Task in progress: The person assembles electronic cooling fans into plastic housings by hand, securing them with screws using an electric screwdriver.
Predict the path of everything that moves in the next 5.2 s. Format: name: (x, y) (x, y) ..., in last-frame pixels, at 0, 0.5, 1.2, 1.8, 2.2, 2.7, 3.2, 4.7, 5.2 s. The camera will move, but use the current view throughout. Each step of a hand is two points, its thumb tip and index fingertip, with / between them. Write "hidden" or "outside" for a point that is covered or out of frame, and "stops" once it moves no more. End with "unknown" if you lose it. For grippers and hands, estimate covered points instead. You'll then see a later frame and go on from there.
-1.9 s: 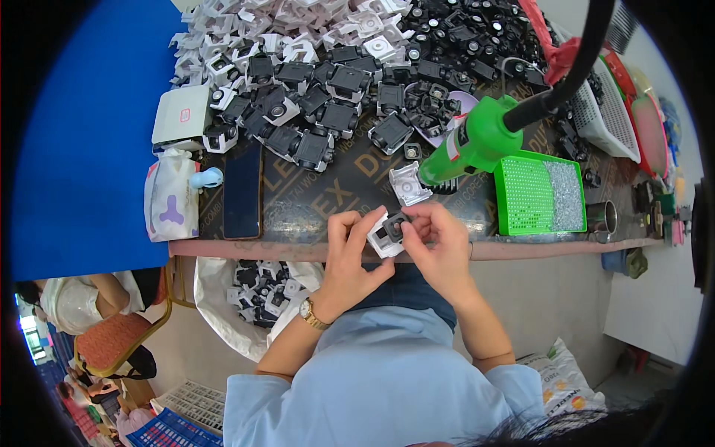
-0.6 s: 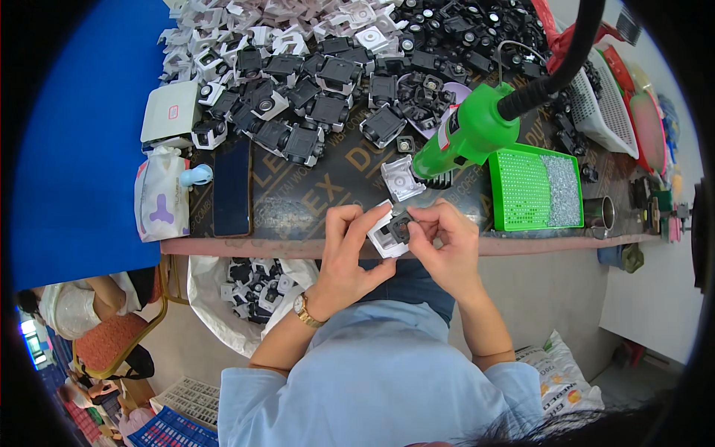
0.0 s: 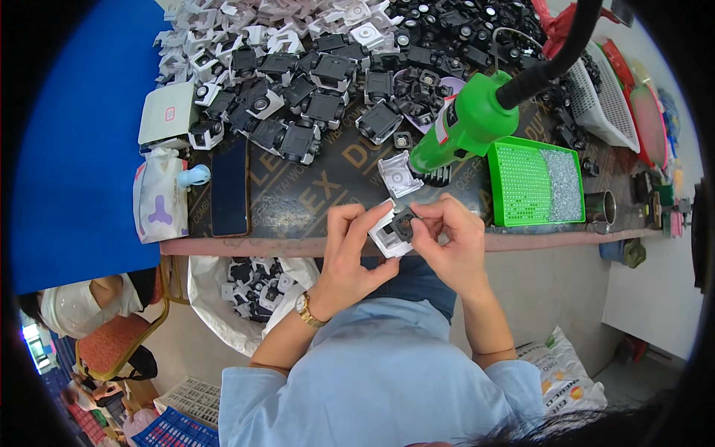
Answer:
white plastic housing: (388, 232) (375, 223) (384, 218) (396, 230) (396, 235) (422, 254) (415, 219) (361, 204) (357, 208)
small black square fan insert: hidden hidden hidden (413, 215) (411, 220) (422, 259) hidden hidden hidden
black plastic base: hidden hidden hidden hidden hidden hidden hidden (449, 214) (375, 208)
left hand: (388, 258)/(386, 206) (372, 249)/(359, 203) (382, 242)/(370, 197) (402, 259)/(383, 212) (403, 261)/(385, 219) (416, 281)/(418, 232) (408, 229)/(408, 196) (362, 229)/(341, 175) (366, 234)/(346, 172)
right hand: (411, 223)/(413, 210) (470, 146)/(469, 145) (453, 116)/(459, 112) (416, 215)/(429, 213) (410, 224)/(423, 224) (417, 249)/(416, 236) (429, 218)/(440, 207) (442, 234)/(451, 208) (382, 232)/(379, 204)

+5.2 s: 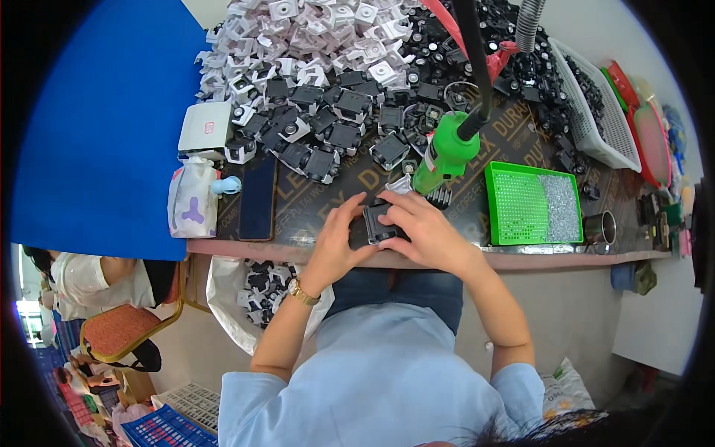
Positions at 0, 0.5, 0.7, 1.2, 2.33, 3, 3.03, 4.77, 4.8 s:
black plastic base: (382, 222) (378, 224) (386, 225) (320, 203) stops
white plastic housing: (400, 186) (400, 186) (400, 186) (400, 186) (388, 217) (390, 226) stops
small black square fan insert: hidden hidden hidden (456, 202) (446, 232) (446, 232) (446, 232) (398, 231) (398, 231)
left hand: (376, 249)/(361, 193) (375, 250)/(361, 193) (377, 249)/(368, 204) (374, 247)/(383, 230) (374, 233)/(380, 193) (387, 258)/(372, 205) (387, 258)/(372, 205) (387, 246)/(395, 203) (387, 247)/(395, 204)
right hand: (389, 246)/(387, 221) (386, 251)/(387, 228) (389, 250)/(392, 231) (443, 211)/(453, 189) (470, 242)/(464, 223) (471, 237)/(465, 218) (471, 238)/(464, 219) (410, 243)/(404, 229) (409, 246)/(403, 231)

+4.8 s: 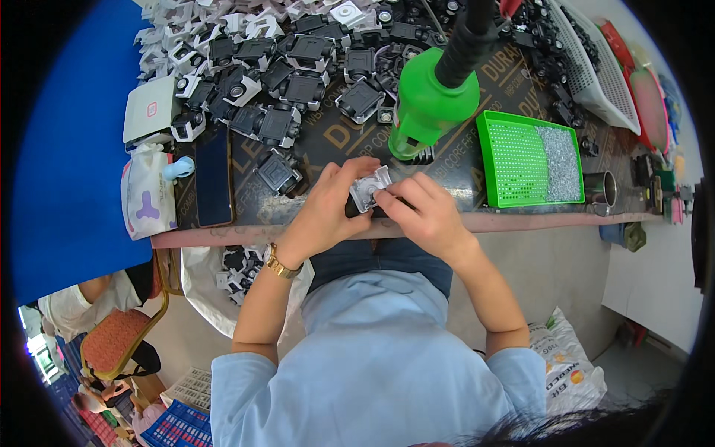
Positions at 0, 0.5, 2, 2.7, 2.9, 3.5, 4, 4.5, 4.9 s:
white plastic housing: (370, 188) (373, 191) (386, 200) (384, 202) (384, 199) (380, 198) (380, 193) (380, 183) (371, 188)
black plastic base: hidden hidden hidden hidden hidden hidden (479, 77) (409, 184) (388, 184)
left hand: (366, 213)/(372, 162) (365, 215)/(377, 163) (394, 228)/(382, 170) (384, 225)/(376, 164) (381, 224)/(374, 168) (379, 224)/(372, 170) (380, 222)/(369, 166) (387, 214)/(353, 149) (384, 212)/(354, 152)
right hand: (392, 211)/(384, 195) (389, 219)/(376, 204) (399, 185)/(403, 174) (472, 82)/(475, 74) (490, 41)/(491, 35) (479, 36)/(480, 19) (476, 89)/(487, 75) (409, 213)/(416, 184) (385, 207)/(394, 180)

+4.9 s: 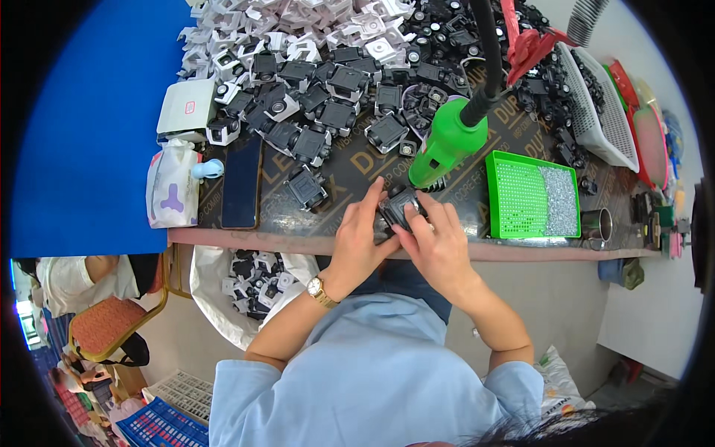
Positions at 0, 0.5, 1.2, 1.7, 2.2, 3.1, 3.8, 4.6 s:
black plastic base: (403, 210) (400, 209) (400, 207) (400, 207) (401, 206) hidden hidden (349, 149)
small black square fan insert: hidden hidden hidden hidden hidden hidden (439, 185) (441, 215)
left hand: (396, 237)/(376, 178) (395, 239)/(380, 188) (390, 232)/(379, 191) (389, 233)/(378, 189) (394, 236)/(385, 194) (366, 157)/(370, 131) (374, 61)/(367, 36) (374, 233)/(389, 192)
right hand: (399, 230)/(410, 207) (398, 232)/(407, 210) (395, 229)/(406, 209) (396, 228)/(405, 208) (390, 239)/(404, 208) (435, 198)/(438, 175) (431, 198)/(443, 175) (449, 210)/(449, 198)

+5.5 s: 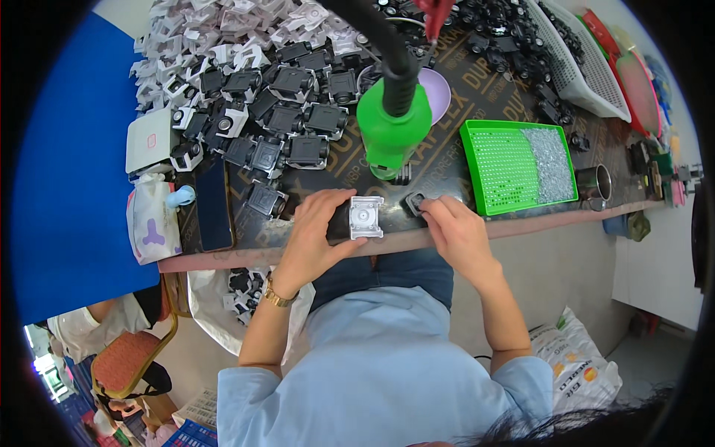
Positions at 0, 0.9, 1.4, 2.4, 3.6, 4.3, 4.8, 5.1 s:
small black square fan insert: (416, 203) (374, 206) (369, 216) (372, 211) hidden hidden hidden hidden
black plastic base: hidden hidden hidden hidden (500, 66) (420, 209) (442, 194) (376, 219)
left hand: (359, 241)/(353, 191) (364, 234)/(358, 175) (364, 234)/(360, 173) (383, 234)/(361, 182) (379, 237)/(363, 186) (365, 236)/(352, 180) (371, 234)/(351, 176) (369, 237)/(340, 170)
right hand: (425, 217)/(427, 211) (383, 207)/(381, 198) (379, 237)/(369, 221) (387, 195)/(389, 186) (495, 70)/(502, 59) (435, 191)/(427, 173) (443, 218)/(432, 190) (387, 253)/(371, 222)

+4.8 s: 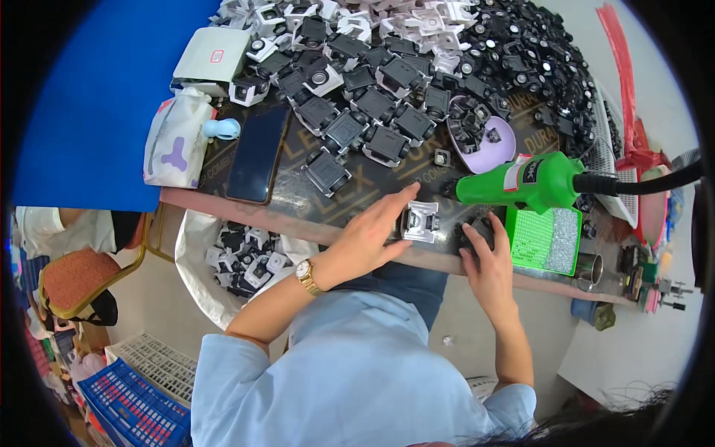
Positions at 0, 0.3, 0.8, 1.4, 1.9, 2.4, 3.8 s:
white plastic housing: (420, 221) (411, 224) (407, 222) (406, 222) hidden hidden hidden
black plastic base: (476, 232) (424, 234) (424, 221) (421, 221) (330, 112) hidden hidden
white plastic housing: hidden hidden hidden hidden hidden (274, 13) (388, 203)
left hand: (407, 244)/(415, 186) (403, 246)/(409, 176) (406, 243)/(413, 183) (407, 243)/(412, 195) (331, 142)/(304, 108) (280, 17)/(276, 4) (386, 224)/(390, 178)
right hand: (468, 252)/(470, 226) (419, 267)/(423, 235) (420, 247)/(426, 224) (418, 250)/(427, 226) (441, 259)/(449, 245) (441, 252)/(446, 243) (462, 223)/(468, 219)

